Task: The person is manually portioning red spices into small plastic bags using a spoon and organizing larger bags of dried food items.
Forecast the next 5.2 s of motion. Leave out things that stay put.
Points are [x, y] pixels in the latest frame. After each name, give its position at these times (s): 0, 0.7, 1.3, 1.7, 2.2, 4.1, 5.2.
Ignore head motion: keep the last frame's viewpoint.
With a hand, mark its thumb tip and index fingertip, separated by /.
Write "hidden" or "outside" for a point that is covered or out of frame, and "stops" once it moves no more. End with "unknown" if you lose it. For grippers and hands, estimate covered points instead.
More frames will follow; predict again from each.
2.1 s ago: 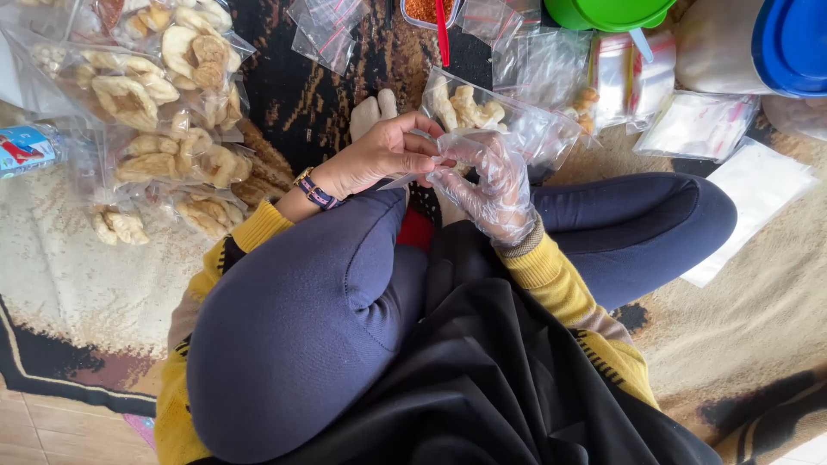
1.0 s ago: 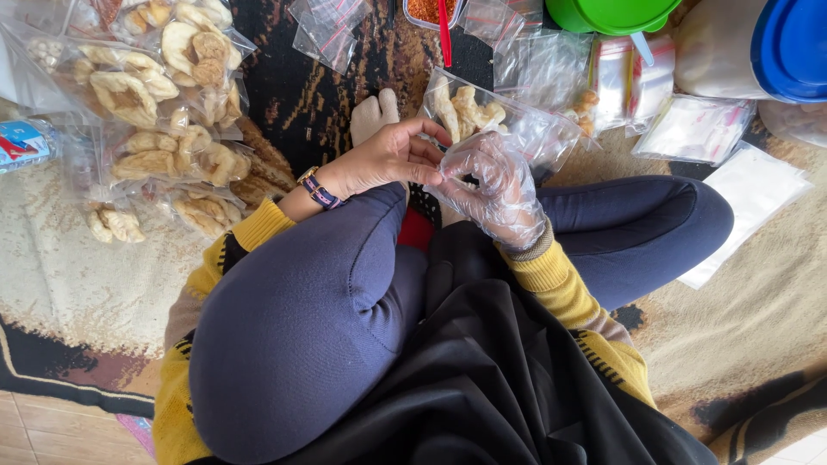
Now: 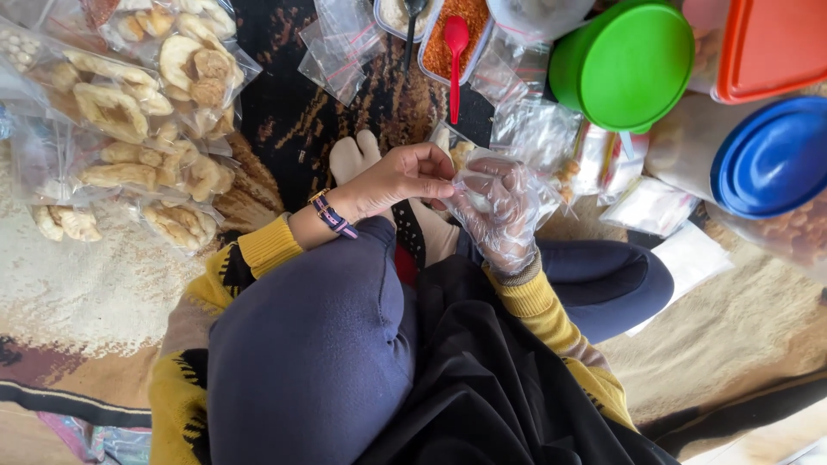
small clear zip bag: [461, 189] [454, 115] [454, 144] [478, 168] [481, 170] [398, 114] [401, 114]
red plastic spoon: [455, 65] [455, 65] [455, 65] [455, 65] [455, 65] [460, 63] [490, 68]
left hand: [453, 194]/[455, 175] [448, 127]/[442, 129] [445, 158]/[442, 156] [469, 187]/[481, 159] [469, 170]/[476, 163] [394, 102]/[400, 91] [405, 105]/[399, 91]
right hand: [454, 188]/[463, 181] [450, 119]/[448, 92] [451, 146]/[449, 115] [466, 193]/[462, 176] [472, 187]/[467, 173] [456, 101]/[447, 90] [511, 74]/[503, 69]

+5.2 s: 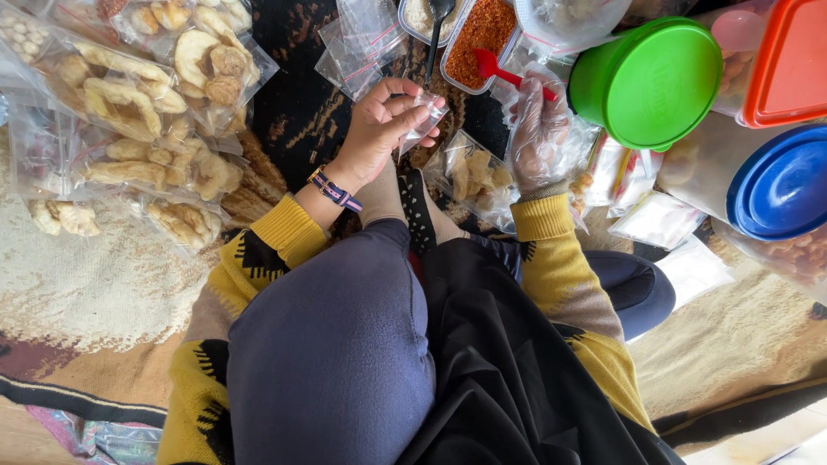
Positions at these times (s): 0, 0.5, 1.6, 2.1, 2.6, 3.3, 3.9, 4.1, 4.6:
small clear zip bag: [420, 121] [415, 116] [419, 121] [444, 100] [440, 119] [453, 59] [464, 59] stops
red plastic spoon: [509, 76] [516, 75] [512, 75] [510, 82] [510, 83] [529, 78] [530, 70] stops
left hand: [425, 113]/[419, 97] [419, 104]/[413, 96] [431, 108]/[425, 99] [448, 86]/[444, 78] [451, 109]/[441, 95] [467, 71]/[463, 31] [478, 66]/[479, 27] [480, 69]/[483, 27] [483, 72]/[487, 32]
right hand: [533, 85]/[524, 79] [537, 88]/[531, 79] [535, 82]/[527, 77] [534, 83]/[526, 82] [537, 83]/[526, 84] [563, 90]/[552, 80] [566, 78]/[549, 72] [566, 76]/[548, 71] [552, 72]/[539, 73]

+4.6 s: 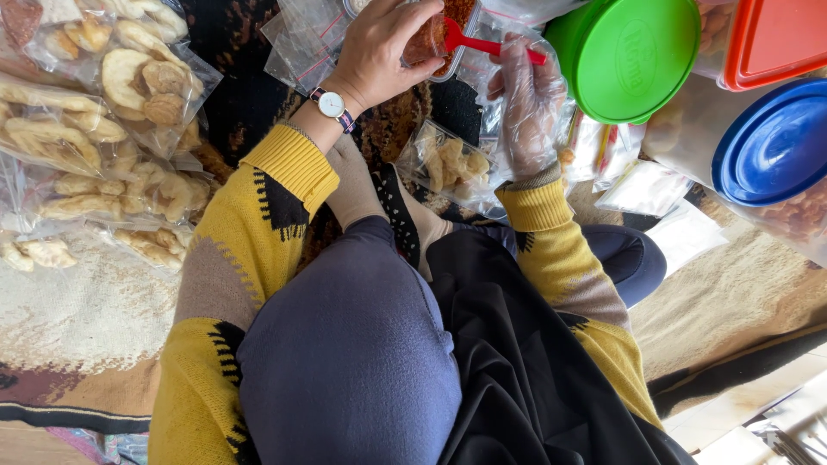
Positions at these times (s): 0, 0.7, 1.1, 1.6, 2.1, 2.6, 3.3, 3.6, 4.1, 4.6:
small clear zip bag: [425, 41] [416, 44] [404, 44] [402, 47] [418, 43] [423, 49] [391, 61] [448, 131] [658, 339] [605, 333]
red plastic spoon: [486, 46] [492, 50] [465, 60] [476, 61] [520, 56] [475, 57] [447, 48] [452, 83] stops
left hand: [444, 50]/[439, 7] [435, 59]/[416, 14] [423, 60]/[392, 10] [419, 59]/[393, 13] [437, 52]/[425, 13] [448, 55]/[437, 14] [400, 79]/[364, 21] [451, 152]/[437, 91] [641, 355]/[687, 294] [592, 316]/[609, 287]
right hand: [514, 47]/[502, 47] [537, 65]/[528, 63] [489, 60]/[489, 56] [511, 62]/[502, 59] [563, 63]/[554, 56] [509, 72]/[508, 63] [468, 77]/[446, 56] [512, 185]/[536, 129] [625, 368]/[690, 342] [610, 351]/[638, 332]

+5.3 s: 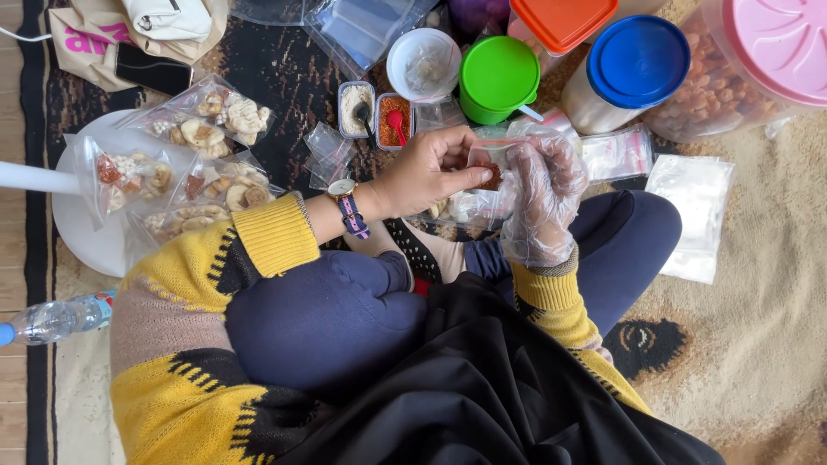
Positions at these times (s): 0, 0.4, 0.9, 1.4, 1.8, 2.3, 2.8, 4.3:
small clear zip bag: [488, 163] [486, 159] [488, 164] [486, 174] [487, 176] [488, 173] [492, 173] [452, 141]
left hand: [489, 173]/[487, 159] [484, 148]/[488, 144] [486, 149]/[491, 147] [491, 155]/[495, 156] [496, 162]/[499, 163] [492, 164]/[493, 164] [490, 161]/[496, 167] [449, 130]/[450, 140]
right hand: [515, 143]/[521, 144] [515, 141]/[529, 140] [504, 148]/[517, 140] [489, 161]/[506, 151] [501, 171]/[511, 158] [487, 171]/[509, 157] [495, 169]/[512, 162] [469, 141]/[479, 147]

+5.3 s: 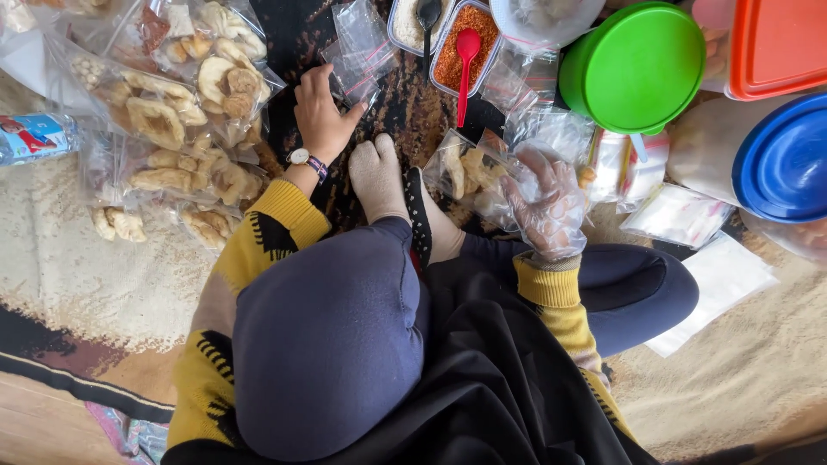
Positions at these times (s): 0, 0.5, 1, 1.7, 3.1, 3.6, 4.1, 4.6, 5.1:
small clear zip bag: [354, 80] [356, 78] [357, 81] [528, 148] [551, 277] [566, 274] [562, 264] [527, 257] [534, 269]
left hand: [360, 103]/[331, 68] [381, 117]/[359, 78] [356, 89]/[354, 82] [505, 152]/[482, 159] [521, 302]/[562, 219] [534, 299]/[566, 247] [547, 269]/[562, 240] [528, 285]/[572, 211] [527, 287]/[568, 237]
right hand: [506, 173]/[519, 153] [509, 192]/[519, 171] [494, 198]/[502, 184] [478, 217]/[556, 159] [552, 313]/[598, 258] [558, 295]/[597, 232] [525, 275]/[617, 262] [562, 302]/[560, 288] [556, 320]/[558, 314]

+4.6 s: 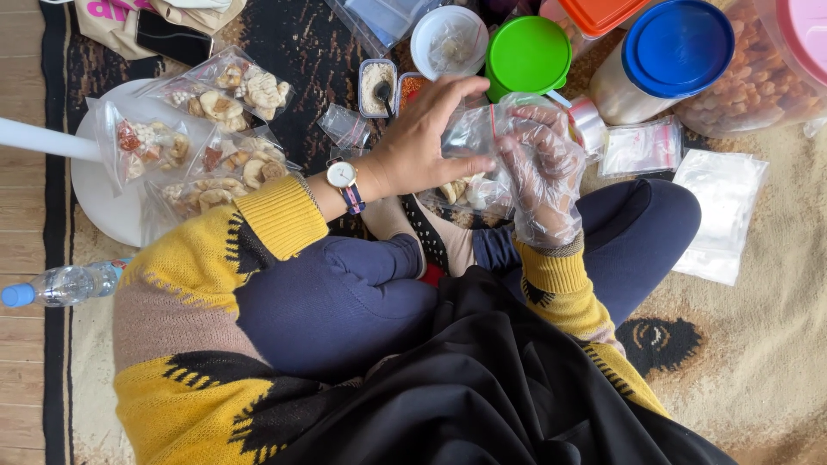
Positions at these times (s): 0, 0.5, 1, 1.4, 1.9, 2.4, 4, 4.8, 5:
small clear zip bag: [474, 132] [485, 140] [483, 156] [484, 160] [480, 160] [481, 155] [355, 119] stops
black plastic spoon: [384, 98] [384, 98] [384, 98] [384, 98] [384, 98] [384, 98] [381, 81] [372, 54] [377, 55]
left hand: [493, 164]/[489, 94] [502, 181]/[503, 121] [505, 176]/[510, 135] [510, 189]/[507, 136] [499, 186]/[507, 137] [497, 178]/[502, 134] [370, 122]/[356, 105] stops
right hand: [504, 135]/[503, 136] [501, 140]/[507, 145] [496, 161]/[492, 148] [504, 164]/[496, 148] [511, 182]/[507, 151] [506, 152]/[509, 144] [388, 107]/[389, 106] [385, 51]/[384, 48] [387, 42]/[395, 49]

